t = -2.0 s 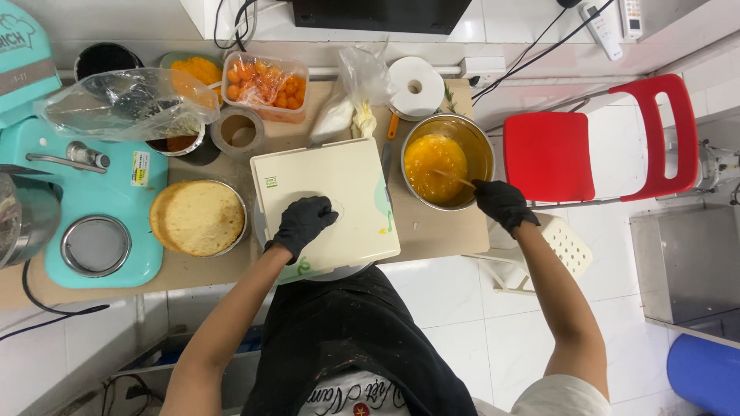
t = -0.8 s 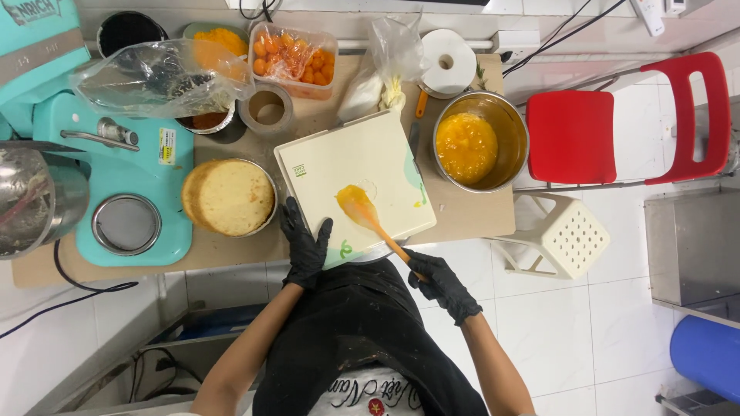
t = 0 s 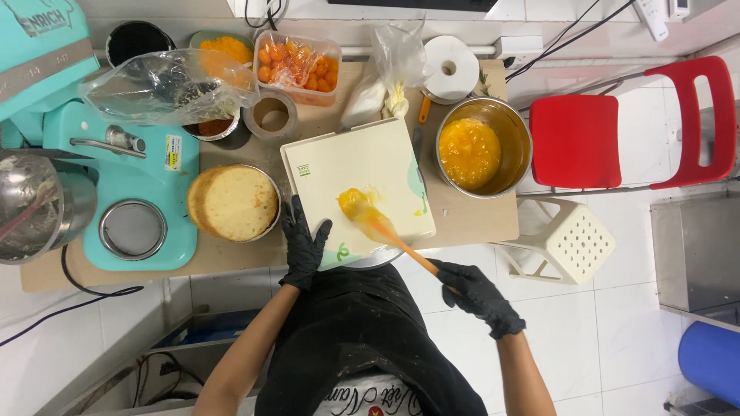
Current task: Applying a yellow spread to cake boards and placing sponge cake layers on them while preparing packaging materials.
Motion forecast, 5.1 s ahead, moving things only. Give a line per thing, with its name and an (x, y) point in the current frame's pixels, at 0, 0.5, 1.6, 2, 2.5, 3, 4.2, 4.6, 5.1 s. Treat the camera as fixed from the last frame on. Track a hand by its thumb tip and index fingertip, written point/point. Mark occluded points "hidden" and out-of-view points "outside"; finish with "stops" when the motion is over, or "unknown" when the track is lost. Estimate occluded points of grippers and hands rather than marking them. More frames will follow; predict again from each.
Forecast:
wooden spoon: (395, 240) (381, 238) (408, 203) (409, 201) (407, 229) (416, 207) (467, 190) stops
round sponge cake layer: (239, 202) (239, 202) (239, 202) (239, 202) (239, 202) (239, 202) (231, 197) (229, 196) (217, 173)
left hand: (329, 224)/(295, 199) (327, 222)/(291, 199) (325, 215)/(298, 187) (325, 215)/(301, 187) (325, 214)/(300, 185) (324, 214)/(298, 184) (232, 210)/(188, 197) (229, 203)/(209, 194) (205, 188)/(191, 168)
right hand: (440, 271)/(428, 262) (414, 264)/(405, 261) (444, 220)/(436, 217) (440, 226)/(434, 227) (454, 252)/(449, 253) (452, 252)/(447, 229) (488, 207)/(446, 208) (495, 221)/(466, 207) (462, 234)/(435, 218)

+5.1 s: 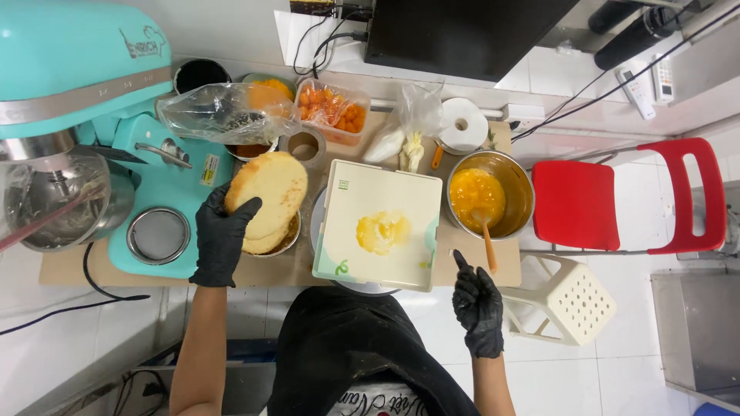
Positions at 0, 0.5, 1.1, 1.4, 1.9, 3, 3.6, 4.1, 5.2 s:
round sponge cake layer: (268, 193) (385, 238) (383, 227) (381, 227) (382, 221) (333, 221) stops
roll of clear cake collar film: (303, 147) (303, 147) (303, 147) (303, 147) (303, 147) (307, 139) (283, 140) (339, 347) outside
left hand: (259, 203)/(249, 185) (368, 234)/(365, 212) (366, 229)/(352, 204) (365, 232)/(346, 206) (366, 230)/(354, 202) (306, 159)/(307, 150) (301, 181)/(283, 166) (343, 397)/(323, 376) outside
right hand: (482, 269)/(456, 253) (407, 257)/(422, 233) (408, 237)/(421, 211) (405, 236)/(420, 210) (375, 235)/(392, 198) (391, 242)/(407, 210) (348, 252)/(338, 238) (350, 293)/(339, 298) outside

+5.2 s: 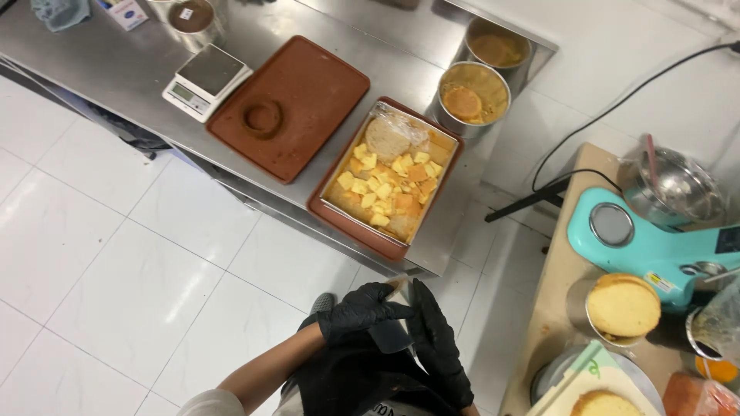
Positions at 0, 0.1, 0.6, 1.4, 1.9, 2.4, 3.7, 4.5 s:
roll of clear cake collar film: (394, 318) (375, 304) (318, 281) (355, 307) (332, 390) outside outside outside
left hand: (409, 314)/(400, 305) (388, 299)/(383, 287) (299, 243)/(313, 253) (337, 302)/(353, 303) (307, 398)/(329, 382) outside outside outside
right hand: (411, 315)/(418, 286) (394, 307)/(405, 277) (334, 308)/(343, 282) (336, 332)/(367, 323) outside/(347, 402) outside outside outside

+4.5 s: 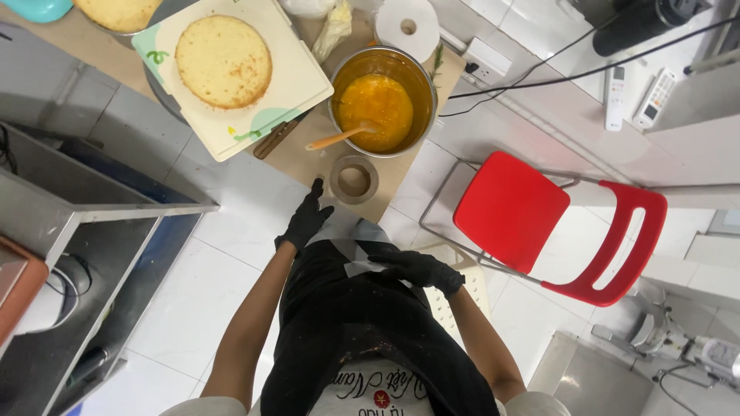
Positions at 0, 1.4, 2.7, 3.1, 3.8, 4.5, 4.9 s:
clear plastic film strip: (353, 248) (336, 243) (328, 239) (328, 237) (324, 243) (322, 240) (306, 237)
gold-handled scissors: hidden hidden (473, 94) (475, 72) (481, 11) (459, 109) (422, 198)
left hand: (335, 210)/(318, 179) (331, 195)/(335, 201) (326, 200)/(334, 195) (335, 196)/(344, 196) (330, 196)/(339, 192) (330, 195)/(333, 185) (327, 207)/(331, 191)
right hand: (381, 273)/(372, 254) (344, 218)/(348, 210) (475, 96)/(467, 84) (494, 71)/(477, 79) (480, 10)/(463, 7) (459, 123)/(448, 117) (422, 198)/(404, 205)

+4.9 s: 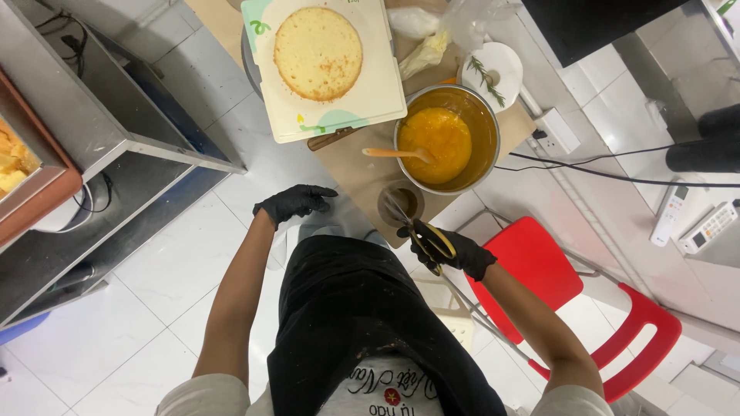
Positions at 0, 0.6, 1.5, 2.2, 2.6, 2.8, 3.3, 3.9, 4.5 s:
clear plastic film strip: (295, 231) (284, 236) (282, 234) (277, 229) (264, 238) (257, 252) (233, 193) (256, 207) (240, 141)
gold-handled scissors: (421, 231) (398, 218) (389, 228) (379, 224) (372, 236) (380, 219) (393, 181) (411, 200) (411, 200)
left hand: (325, 209)/(335, 195) (312, 213)/(324, 203) (313, 214)/(324, 200) (306, 207)/(320, 197) (289, 209)/(305, 198) (281, 213)/(295, 203) (224, 209)/(251, 186) (229, 196)/(238, 161) (147, 120)/(147, 99)
right hand: (421, 231)/(401, 233) (399, 214)/(388, 221) (381, 215)/(376, 231) (371, 208)/(365, 229) (364, 234)/(369, 224) (382, 233)/(387, 206) (403, 206)/(405, 183) (257, 220)/(250, 185) (350, 138)/(355, 122)

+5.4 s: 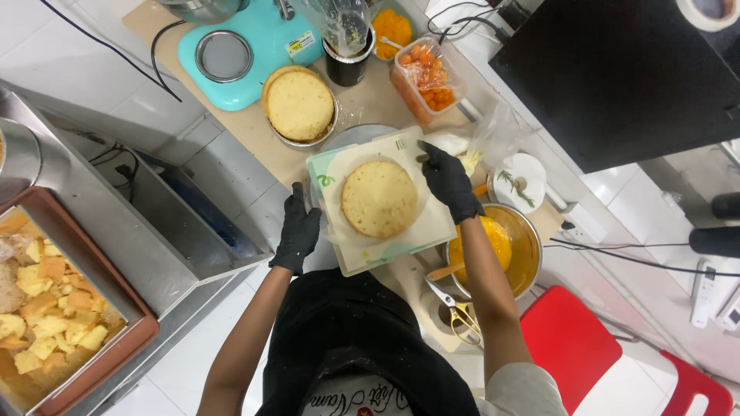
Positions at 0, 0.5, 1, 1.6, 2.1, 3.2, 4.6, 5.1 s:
clear plastic film strip: (376, 237) (386, 223) (375, 213) (376, 207) (382, 195) stops
red tape dispenser: hidden hidden hidden hidden hidden (379, 107) (235, 151) (104, 229)
left hand: (318, 211)/(295, 182) (322, 189)/(299, 158) (351, 168)/(335, 131) (366, 142)/(362, 114) (366, 123)/(368, 116) (338, 127)/(316, 33) (249, 186)/(221, 146) (130, 230)/(79, 239)
right hand: (425, 165)/(420, 143) (388, 149)/(354, 142) (360, 139)/(362, 121) (381, 128)/(373, 115) outside (393, 143)/(404, 111) (315, 242)/(299, 237) (406, 151)/(398, 152)

